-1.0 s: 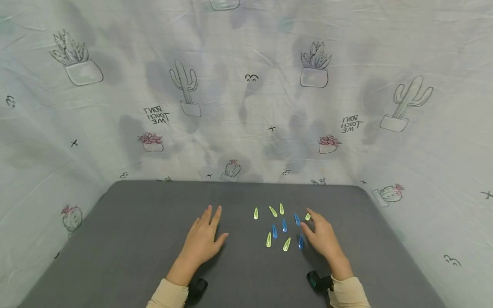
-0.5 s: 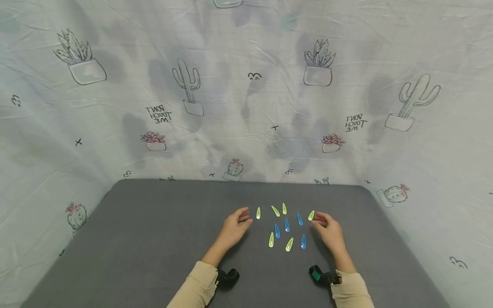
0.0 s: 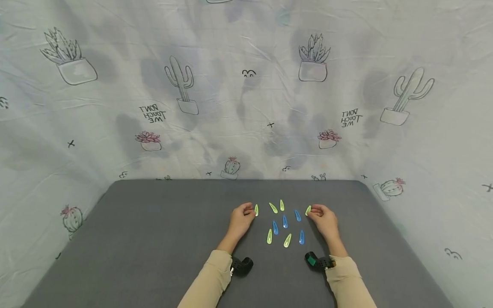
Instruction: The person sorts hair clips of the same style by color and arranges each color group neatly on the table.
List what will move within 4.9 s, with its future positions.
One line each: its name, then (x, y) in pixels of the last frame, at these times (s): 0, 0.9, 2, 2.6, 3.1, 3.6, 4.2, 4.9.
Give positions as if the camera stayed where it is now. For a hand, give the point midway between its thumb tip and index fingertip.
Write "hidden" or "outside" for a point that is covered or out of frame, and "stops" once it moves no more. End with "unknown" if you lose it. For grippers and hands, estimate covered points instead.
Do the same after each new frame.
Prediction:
light green snap hair clip: (257, 210) (257, 208) (254, 213) (234, 213) (210, 209) stops
left hand: (251, 209) (255, 208) (252, 212) (230, 211) (207, 207) stops

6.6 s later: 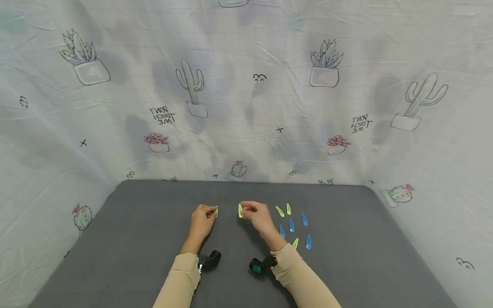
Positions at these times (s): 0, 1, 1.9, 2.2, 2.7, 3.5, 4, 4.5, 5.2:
light green snap hair clip: (240, 210) (222, 212) stops
right hand: (239, 210) (219, 212) (218, 212) (218, 211) (219, 212) (246, 217) (268, 227) (289, 236) (296, 244)

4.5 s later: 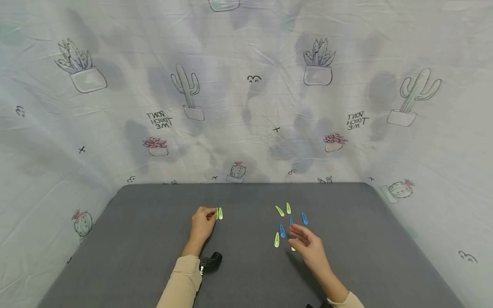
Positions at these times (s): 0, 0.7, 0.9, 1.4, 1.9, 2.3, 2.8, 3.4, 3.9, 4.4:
light green snap hair clip: (293, 249) (293, 249) (293, 249) (294, 241) (292, 241) (292, 239) (287, 240) (263, 230) (245, 223) (234, 218)
right hand: (288, 235) (296, 243) (295, 244) (293, 243) (293, 244) (291, 241) (284, 240) (260, 229) (243, 224) (232, 218)

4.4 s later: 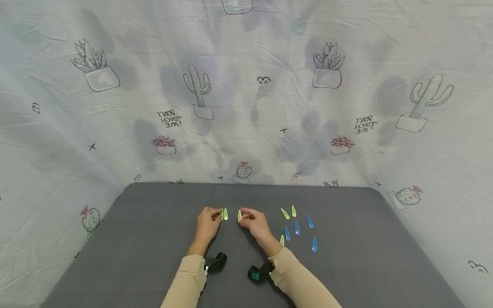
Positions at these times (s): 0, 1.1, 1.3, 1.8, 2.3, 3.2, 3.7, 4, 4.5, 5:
light green snap hair clip: (240, 216) (230, 212) stops
right hand: (238, 217) (227, 213) (227, 213) (227, 213) (228, 214) (233, 215) (249, 220) (259, 225) (276, 236) (281, 242)

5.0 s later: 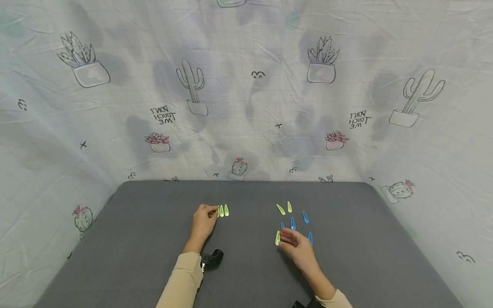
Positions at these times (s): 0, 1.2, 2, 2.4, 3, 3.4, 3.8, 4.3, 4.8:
light green snap hair clip: (277, 239) (278, 236) (275, 236) (273, 235) (270, 230) (264, 228) (255, 225) (244, 219) (238, 214)
right hand: (278, 238) (276, 238) (273, 237) (271, 237) (268, 229) (263, 228) (254, 225) (241, 219) (236, 213)

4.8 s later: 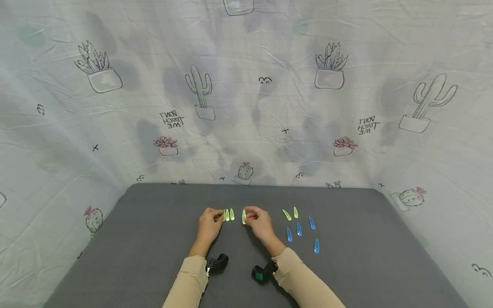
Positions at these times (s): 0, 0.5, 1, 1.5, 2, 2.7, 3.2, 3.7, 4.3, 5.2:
right hand: (242, 216) (237, 213) (235, 212) (235, 214) (236, 215) (237, 214) (240, 216) (250, 217) (270, 216) (294, 212)

